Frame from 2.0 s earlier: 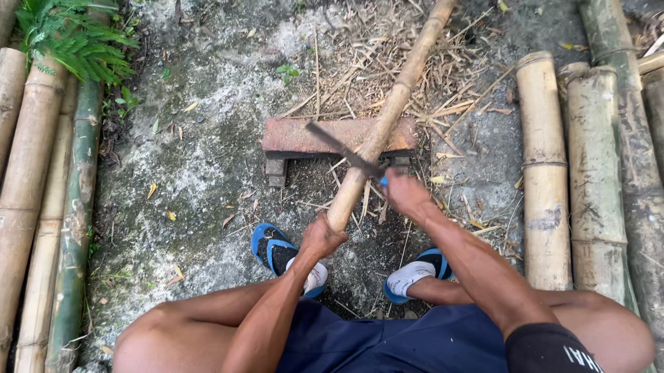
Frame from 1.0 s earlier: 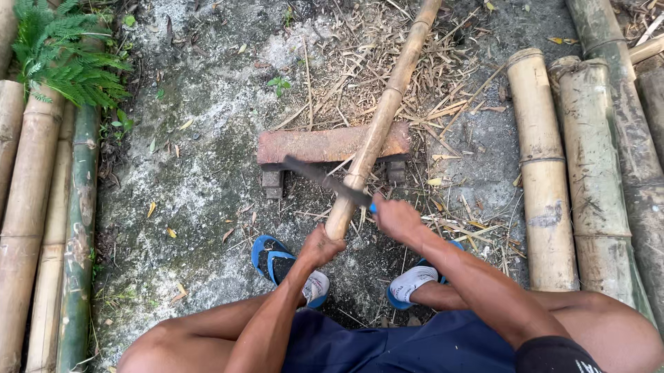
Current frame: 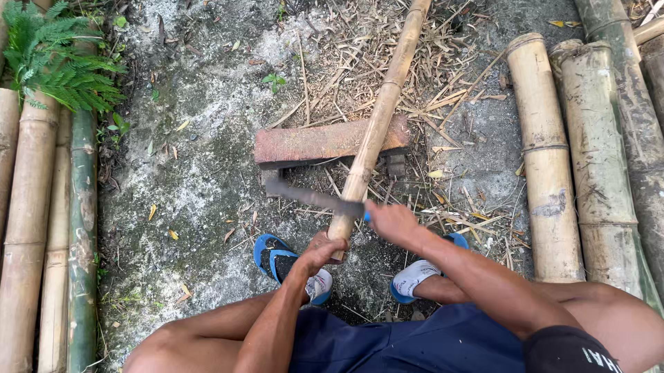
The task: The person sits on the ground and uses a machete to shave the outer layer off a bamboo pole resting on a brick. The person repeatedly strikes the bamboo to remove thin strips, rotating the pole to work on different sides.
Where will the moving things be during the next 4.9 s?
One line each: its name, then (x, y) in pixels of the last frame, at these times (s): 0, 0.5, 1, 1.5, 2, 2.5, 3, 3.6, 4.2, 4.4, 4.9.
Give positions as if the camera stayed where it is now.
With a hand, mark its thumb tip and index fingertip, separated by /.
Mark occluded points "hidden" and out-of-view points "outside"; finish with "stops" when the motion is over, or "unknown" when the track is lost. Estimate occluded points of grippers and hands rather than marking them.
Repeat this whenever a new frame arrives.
machete with blue handle: (326, 201) (330, 217) (397, 149) (317, 207) (390, 144) (327, 199) (336, 190) (370, 141) (336, 180) (349, 167) (351, 159)
slender shaved bamboo pole: (380, 114) (381, 117) (382, 113) (378, 109) (376, 112) (369, 108) (367, 113) (367, 119) (358, 117) (360, 121) (361, 122)
left hand: (349, 248)/(345, 237) (348, 247)/(350, 243) (344, 244)/(346, 242) (343, 244)/(328, 230) (338, 246)/(321, 231) (338, 249)/(328, 243) (346, 251)/(342, 246) (346, 253)/(345, 252) (345, 258)/(326, 245) (349, 259)/(334, 247) (350, 259)/(345, 249)
right hand: (376, 217)/(379, 207) (381, 212)/(382, 205) (419, 185)/(420, 183) (370, 214)/(371, 205) (406, 177)/(411, 173) (374, 210)/(373, 200) (382, 209)/(380, 200) (401, 175)/(405, 176) (385, 201)/(383, 194) (394, 183)/(392, 177) (395, 177)/(394, 174)

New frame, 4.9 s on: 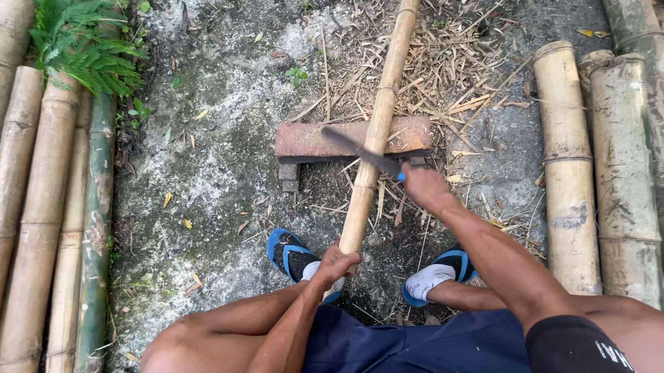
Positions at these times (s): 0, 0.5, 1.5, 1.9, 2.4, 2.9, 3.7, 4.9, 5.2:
machete with blue handle: (368, 155) (375, 152) (333, 235) (334, 223) (327, 230) (327, 230) (362, 151) (351, 141) (346, 152)
slender shaved bamboo pole: (381, 118) (381, 119) (380, 112) (375, 112) (374, 114) (375, 110) (373, 112) (313, 108) (324, 119)
left hand: (361, 258)/(355, 247) (359, 258)/(359, 251) (363, 251)/(354, 242) (357, 251)/(350, 240) (357, 248)/(354, 239) (357, 250)/(356, 243) (355, 251)/(337, 231) (266, 220)/(245, 186) (303, 208)/(280, 181)
right hand: (412, 177)/(411, 174) (416, 179)/(415, 173) (389, 225)/(385, 220) (387, 220)/(385, 216) (384, 223)/(379, 217) (379, 221)/(375, 215) (401, 185)/(397, 174) (385, 186)/(389, 169) (374, 194)/(382, 178)

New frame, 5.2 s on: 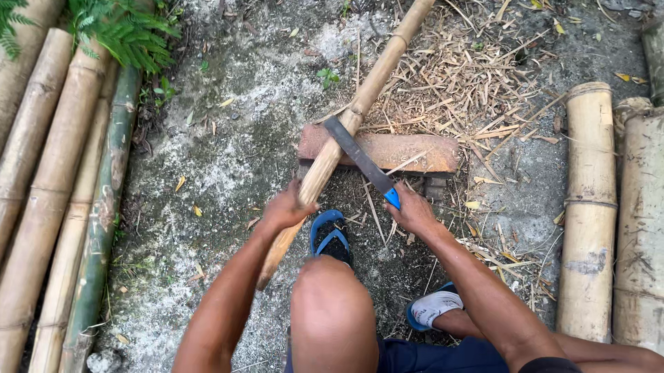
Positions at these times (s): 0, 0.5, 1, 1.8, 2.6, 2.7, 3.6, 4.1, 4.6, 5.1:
machete with blue handle: (363, 162) (352, 159) (327, 166) (371, 142) (428, 123) (437, 117) (365, 148) (346, 156) (349, 154) (363, 140)
slender shaved bamboo pole: (345, 126) (345, 154) (344, 164) (341, 170) (320, 201) (322, 198) (343, 163) (344, 168) (347, 167) (349, 170)
left hand: (314, 210)/(295, 181) (302, 238)/(287, 208) (310, 240)/(299, 226) (296, 255)/(282, 235) (262, 289)/(258, 266) (267, 284)/(262, 256) (301, 249)/(286, 229) (308, 250)/(293, 231) (312, 250)/(301, 239) (314, 250)/(307, 245)
right hand: (385, 206)/(395, 192) (378, 195)/(391, 190) (351, 190)/(371, 187) (391, 169)/(408, 169) (431, 159)/(445, 166) (434, 155)/(448, 158) (382, 172)/(401, 173) (366, 177)/(384, 179) (372, 174)/(389, 177) (381, 162)/(396, 169)

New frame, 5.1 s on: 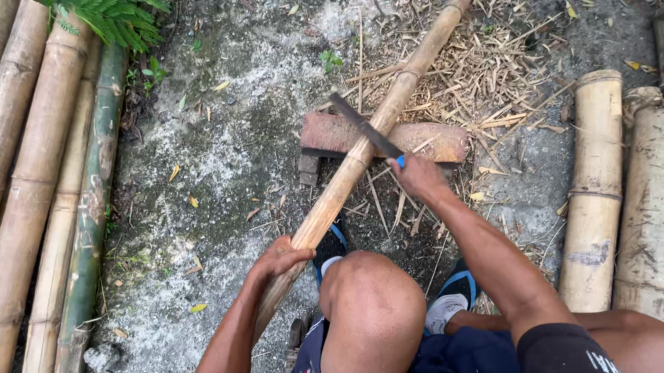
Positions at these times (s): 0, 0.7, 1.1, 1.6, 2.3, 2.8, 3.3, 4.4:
machete with blue handle: (371, 134) (312, 213) (377, 125) (381, 119) (328, 166) (344, 149) (392, 116) (362, 121)
left hand: (315, 254)/(307, 245) (307, 252)/(303, 255) (307, 252)/(294, 225) (307, 252)/(291, 238) (313, 253)/(307, 238) (310, 253)/(305, 251) (310, 251)/(297, 227) (312, 254)/(301, 241)
right hand: (391, 160)/(406, 166) (356, 223)/(373, 210) (395, 152)/(412, 157) (392, 150)/(402, 171) (356, 190)/(374, 183) (369, 176)/(388, 177) (410, 140)/(426, 147) (377, 151)/(393, 159)

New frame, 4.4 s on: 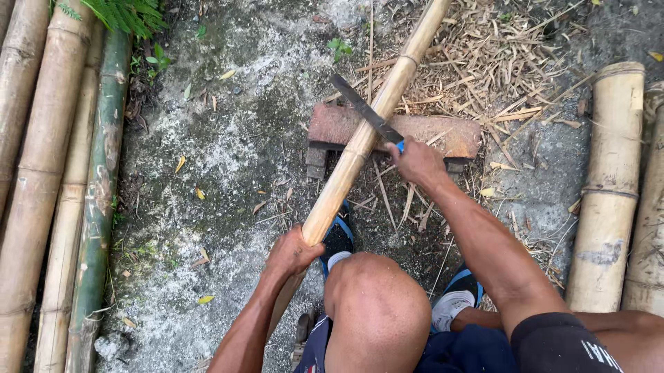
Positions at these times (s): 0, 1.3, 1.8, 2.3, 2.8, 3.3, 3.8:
machete with blue handle: (371, 116) (315, 186) (378, 126) (391, 139) (364, 150) (367, 148) (333, 179)
slender shaved bamboo pole: (353, 159) (347, 158) (355, 158) (379, 138) (385, 138) (378, 147) (370, 143)
left hand: (318, 252)/(307, 238) (313, 241)/(313, 241) (341, 198)/(321, 184) (317, 243)/(299, 211) (335, 231)/(319, 202) (330, 242)/(317, 222) (326, 242)/(313, 222)
right hand: (386, 148)/(403, 155) (353, 207)/(371, 197) (396, 161)/(413, 163) (411, 181)/(426, 169) (385, 193)/(403, 182) (389, 182)/(407, 182) (372, 201)/(389, 189)

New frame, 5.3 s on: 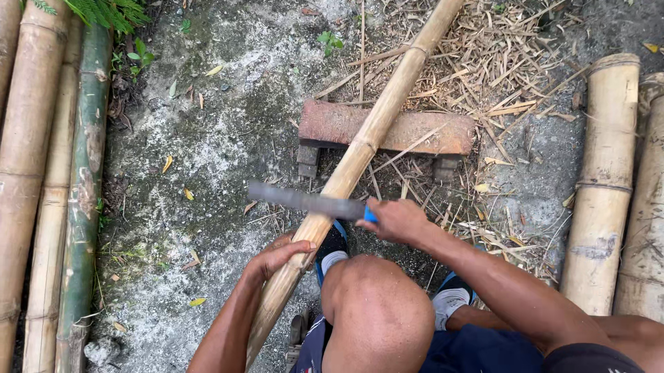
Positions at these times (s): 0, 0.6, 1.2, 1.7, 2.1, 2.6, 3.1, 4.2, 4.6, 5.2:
machete with blue handle: (316, 204) (348, 150) (310, 206) (313, 209) (383, 118) (392, 112) (381, 116) (375, 108) (367, 133) (387, 113)
slender shaved bamboo pole: (361, 150) (356, 152) (354, 152) (355, 154) (349, 154) (347, 167) (347, 163) (346, 164) (346, 169) (351, 167)
left hand: (311, 247)/(309, 247) (316, 254)/(303, 233) (315, 248)/(311, 231) (313, 246)/(312, 238) (312, 246)/(298, 227) (317, 260)/(311, 239) (313, 255)/(303, 240) (316, 259)/(305, 240) (316, 257)/(310, 230) (317, 250)/(315, 247)
right hand: (366, 210)/(382, 201) (372, 185)/(390, 187) (358, 216)/(376, 205) (360, 212)/(377, 201) (401, 155)/(418, 162) (404, 142)/(419, 151) (395, 144)/(412, 158) (386, 149)/(401, 165) (385, 165)/(400, 172) (402, 141)/(417, 154)

